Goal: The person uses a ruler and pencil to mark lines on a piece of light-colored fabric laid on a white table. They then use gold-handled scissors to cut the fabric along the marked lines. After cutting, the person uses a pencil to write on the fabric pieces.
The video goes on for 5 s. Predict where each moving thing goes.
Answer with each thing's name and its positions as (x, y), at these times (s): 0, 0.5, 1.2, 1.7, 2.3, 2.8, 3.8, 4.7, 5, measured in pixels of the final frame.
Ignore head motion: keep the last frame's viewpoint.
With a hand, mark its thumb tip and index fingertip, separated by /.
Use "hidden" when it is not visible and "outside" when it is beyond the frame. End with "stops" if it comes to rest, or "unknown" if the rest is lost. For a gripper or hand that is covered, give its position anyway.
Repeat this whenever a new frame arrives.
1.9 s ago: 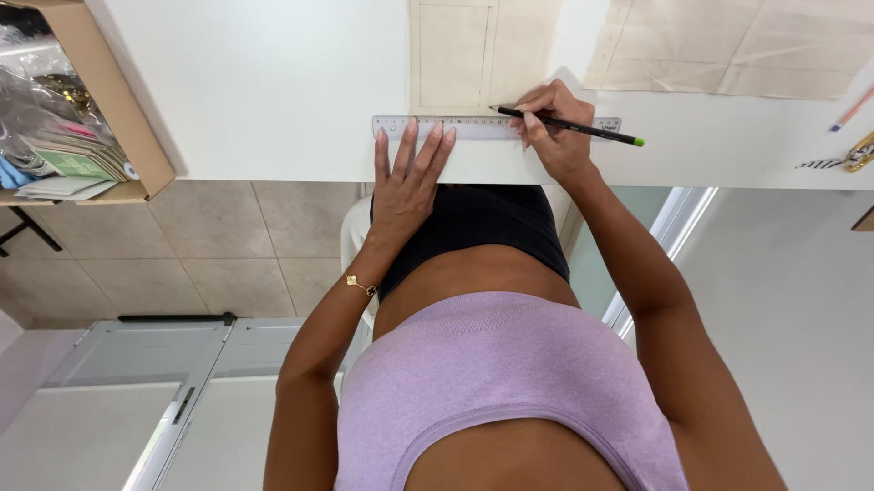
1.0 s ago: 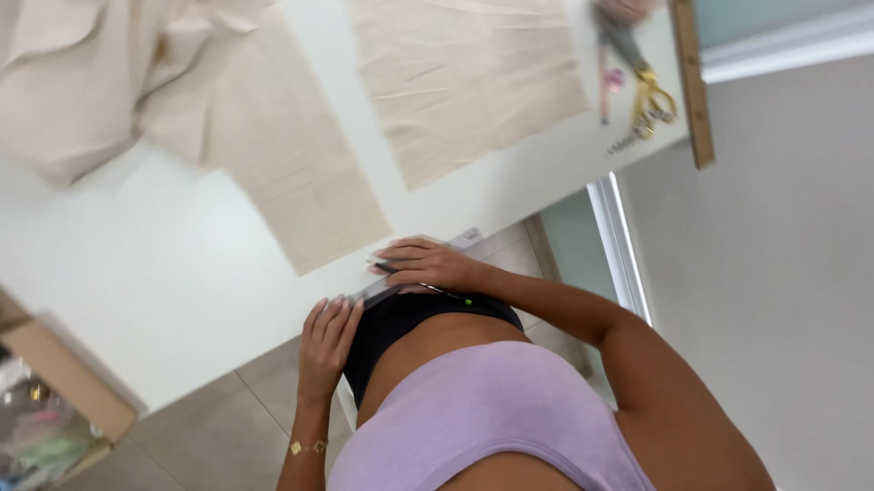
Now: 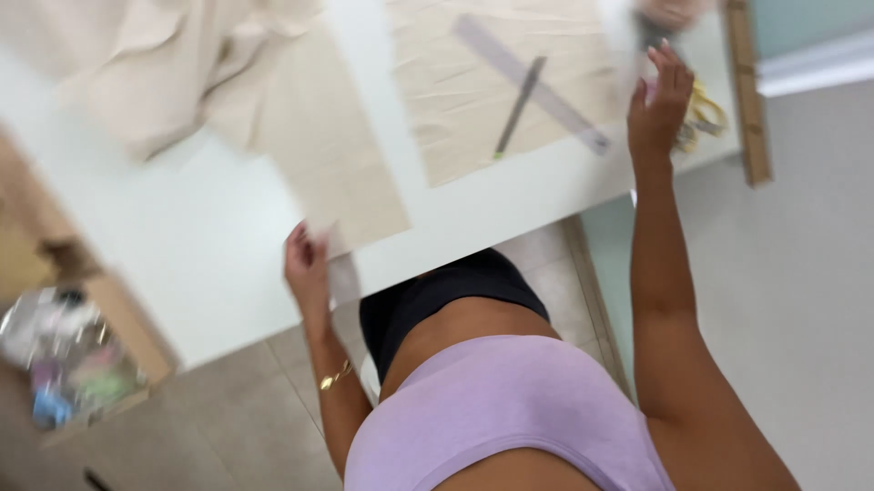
gold-handled scissors: (696, 98) (696, 98) (696, 98) (696, 98) (696, 98) (696, 98) (686, 99) (709, 289) (708, 297)
large cream fabric sheet: (253, 68) (253, 68) (207, 56) (201, 65) (207, 72) (187, 26) (250, 87) stops
orange pen with blue cap: (636, 93) (636, 93) (636, 93) (636, 93) (636, 93) (636, 93) (636, 93) (636, 93) (611, 87)
left hand: (320, 239)/(303, 225) (270, 187)/(225, 166) (40, 144)/(34, 149) (246, 60)/(251, 18) (253, 38)/outside (167, 54)/(160, 27) outside/(649, 453) (621, 53)/(619, 34) (620, 41)/(615, 40)
right hand: (646, 83)/(650, 52) (564, 81)/(561, 46) (318, 67)/(304, 38) (315, 75)/(273, 49) (241, 4)/outside (290, 4)/outside (686, 134)/(706, 113) (660, 314)/(668, 295) (662, 321)/(673, 302)

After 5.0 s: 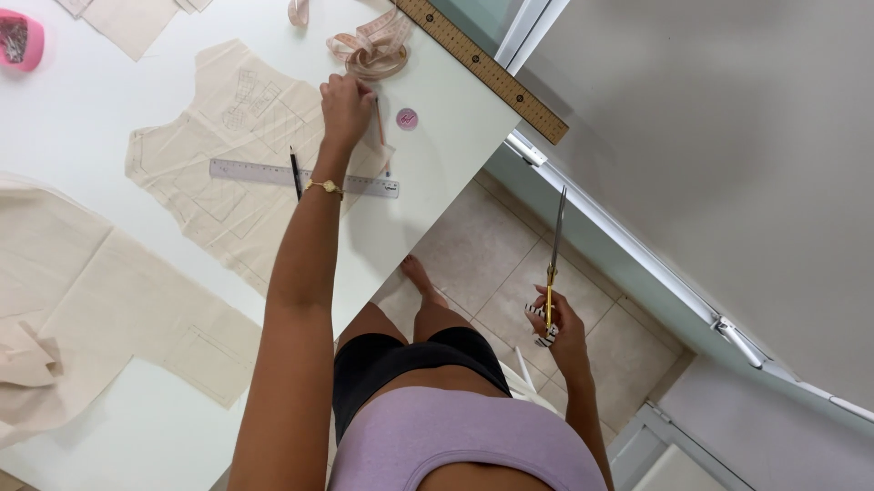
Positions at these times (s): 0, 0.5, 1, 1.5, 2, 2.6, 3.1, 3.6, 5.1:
gold-handled scissors: (550, 273) (547, 264) (529, 277) (331, 323) (338, 428) (273, 395) (281, 393) (286, 394) (270, 398)
large cream fabric sheet: (75, 286) (75, 286) (75, 286) (75, 286) (75, 286) (184, 327) (212, 319) stops
small marked rectangular fabric piece: (212, 363) (212, 363) (212, 363) (212, 363) (218, 357) (184, 379) stops
orange pen with blue cap: (381, 134) (396, 149) stops
left hand: (372, 92)/(368, 93) (471, 116)/(464, 115) (453, 188)/(461, 170) (202, 451)/(170, 454) (229, 385)/(238, 371) (212, 391)/(215, 381) stops
right hand: (529, 313)/(535, 287) (524, 303)/(530, 277) (512, 304)/(518, 277) (359, 344)/(356, 336) (357, 459)/(365, 441) (291, 423)/(300, 417) (297, 423)/(308, 420) (304, 422)/(316, 422) (288, 426)/(305, 435)

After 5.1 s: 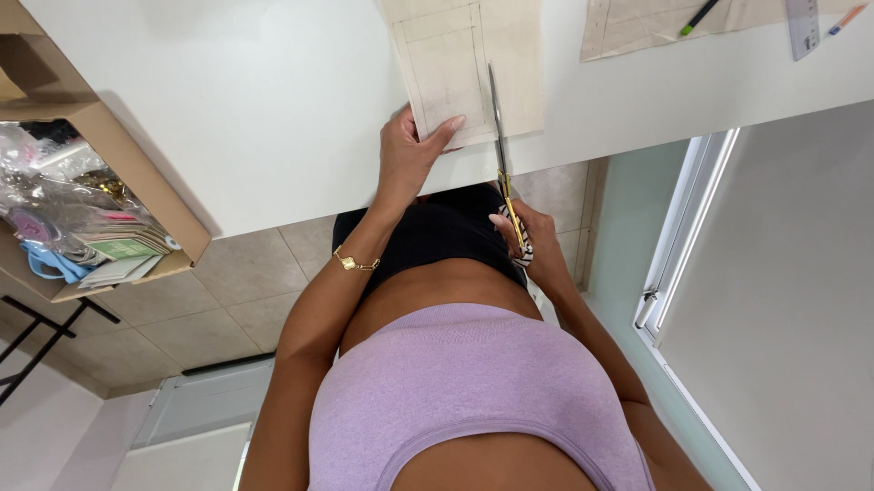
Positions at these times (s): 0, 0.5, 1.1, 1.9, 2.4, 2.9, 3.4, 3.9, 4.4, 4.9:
gold-handled scissors: (504, 177) (501, 157) (500, 160) (500, 135) (501, 138) (498, 112) (498, 109) (496, 89) (495, 83) (545, 36)
large cream fabric sheet: (508, 16) (510, 12) (505, 11) (505, 2) (499, 1) (498, 0) (497, 2) outside (493, 5) outside
small marked rectangular fabric piece: (447, 75) (446, 77) (444, 78) (446, 80) (446, 81) (444, 81) (444, 80) (444, 82) (443, 82) (451, 39)
left hand: (462, 118)/(453, 109) (466, 122)/(457, 110) (460, 123)/(452, 111) (462, 124)/(455, 112) (462, 125)/(456, 115) (464, 127)/(457, 121) (463, 126)/(456, 120) (464, 127)/(458, 119) (462, 127)/(455, 120) (473, 34)/(460, 35)
right hand: (491, 216)/(502, 235) (491, 192)/(495, 213) (487, 196)/(500, 222) (483, 174)/(494, 197) (482, 178)/(497, 204) (481, 148)/(488, 175) (479, 146)/(490, 175) (479, 124)/(491, 159) (475, 123)/(488, 157) (566, 71)/(582, 100)

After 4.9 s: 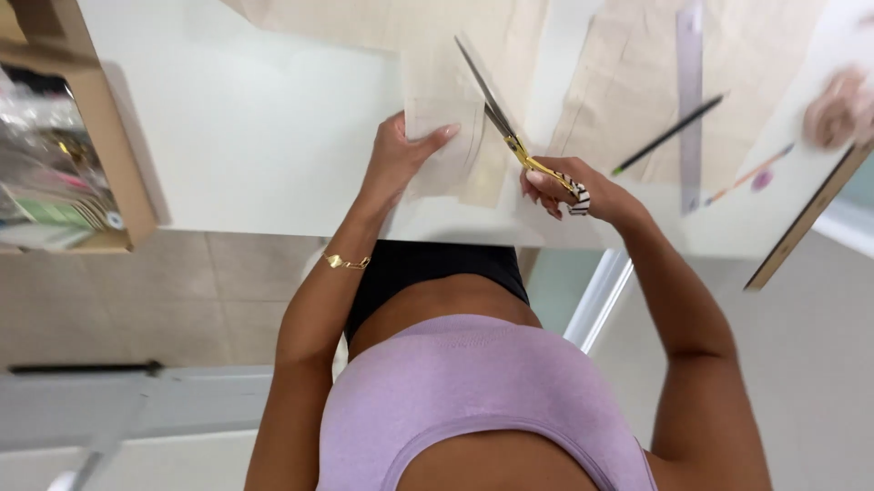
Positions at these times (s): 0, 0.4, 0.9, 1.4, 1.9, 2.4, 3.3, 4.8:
gold-handled scissors: (513, 142) (534, 103) (528, 97) (532, 97) (530, 99) (512, 98) (500, 98) (488, 99)
large cream fabric sheet: (457, 20) (465, 21) (431, 27) (421, 27) (393, 42) (392, 44) (391, 44) (383, 52)
left hand: (460, 124)/(448, 121) (458, 133)/(449, 129) (453, 135)/(447, 127) (449, 133)/(423, 138) (451, 125)/(394, 155) (452, 127)/(422, 157) (451, 129)/(437, 151) (452, 132)/(423, 159)
right hand: (525, 173)/(532, 198) (560, 137)/(573, 133) (559, 130)/(559, 123) (567, 128)/(564, 123) (560, 131)/(579, 123) (536, 129)/(567, 123) (527, 126)/(561, 123) (507, 131)/(553, 112)

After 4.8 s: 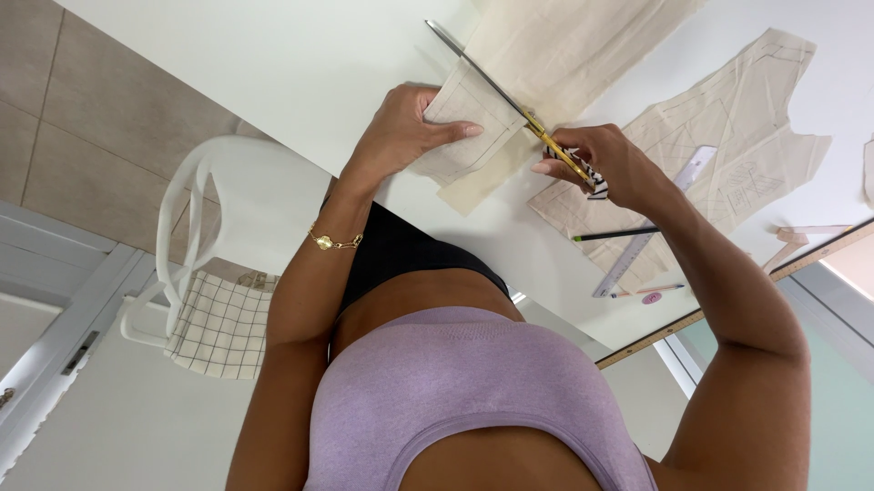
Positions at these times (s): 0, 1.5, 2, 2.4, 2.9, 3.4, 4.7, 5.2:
gold-handled scissors: (534, 123) (601, 133) (689, 195) (403, 74) (405, 231) (418, 224) (421, 204) (413, 213)
large cream fabric sheet: (574, 34) outside stops
small marked rectangular fabric piece: (467, 123) (457, 153) (442, 227) (343, 183) (61, 40) (35, 55) (93, 101) outside
left hand: (481, 128)/(437, 134) (462, 152)/(472, 137) (337, 243)/(389, 154) (349, 239)/(384, 216) (130, 188)/(165, 81) (91, 187)/(97, 28) (130, 193)/(186, 99) outside/(76, 92)
right hand: (533, 165)/(578, 174) (529, 197)/(550, 167) (538, 203)/(598, 208) (318, 201)/(387, 163) (367, 302)/(377, 232) (375, 299)/(399, 248) (366, 277)/(396, 230) (361, 290)/(390, 236)

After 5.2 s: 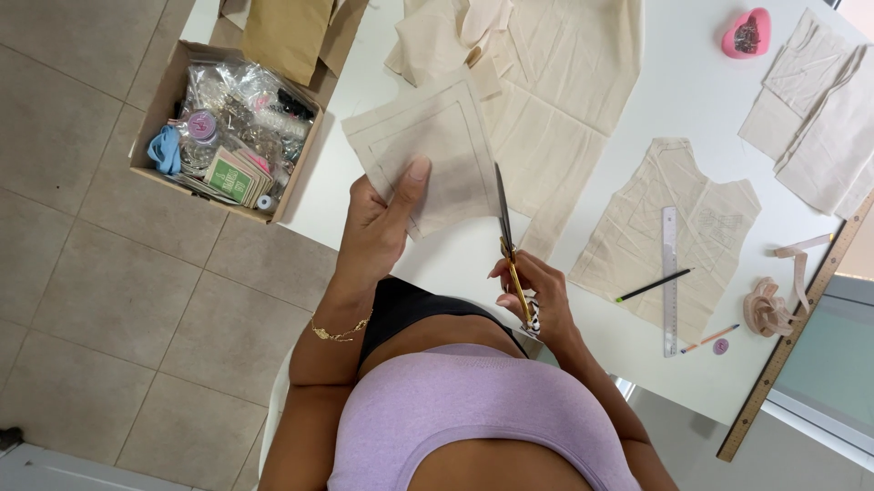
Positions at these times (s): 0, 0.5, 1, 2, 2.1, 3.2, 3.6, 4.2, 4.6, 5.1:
small marked rectangular fabric piece: (426, 153) (428, 166) (427, 171) (424, 173) (424, 174) (434, 184) (435, 186) (436, 193) (437, 190) (436, 200)
left hand: (416, 161)/(441, 153) (417, 176)/(440, 180) (423, 175)/(447, 182) (420, 190)/(442, 187) (422, 187)/(445, 186) (437, 191)/(461, 195) (433, 200)/(449, 220) (443, 193)/(462, 208) (442, 200)/(457, 217) (446, 200)/(460, 220)
right hand: (491, 301)/(494, 278) (497, 307)/(488, 269) (491, 302)/(489, 272) (488, 300)/(481, 266) (488, 303)/(480, 267) (487, 295)/(479, 264) (483, 291)/(480, 267) (484, 289)/(477, 264) (483, 292)/(476, 263) (480, 284)/(478, 262)

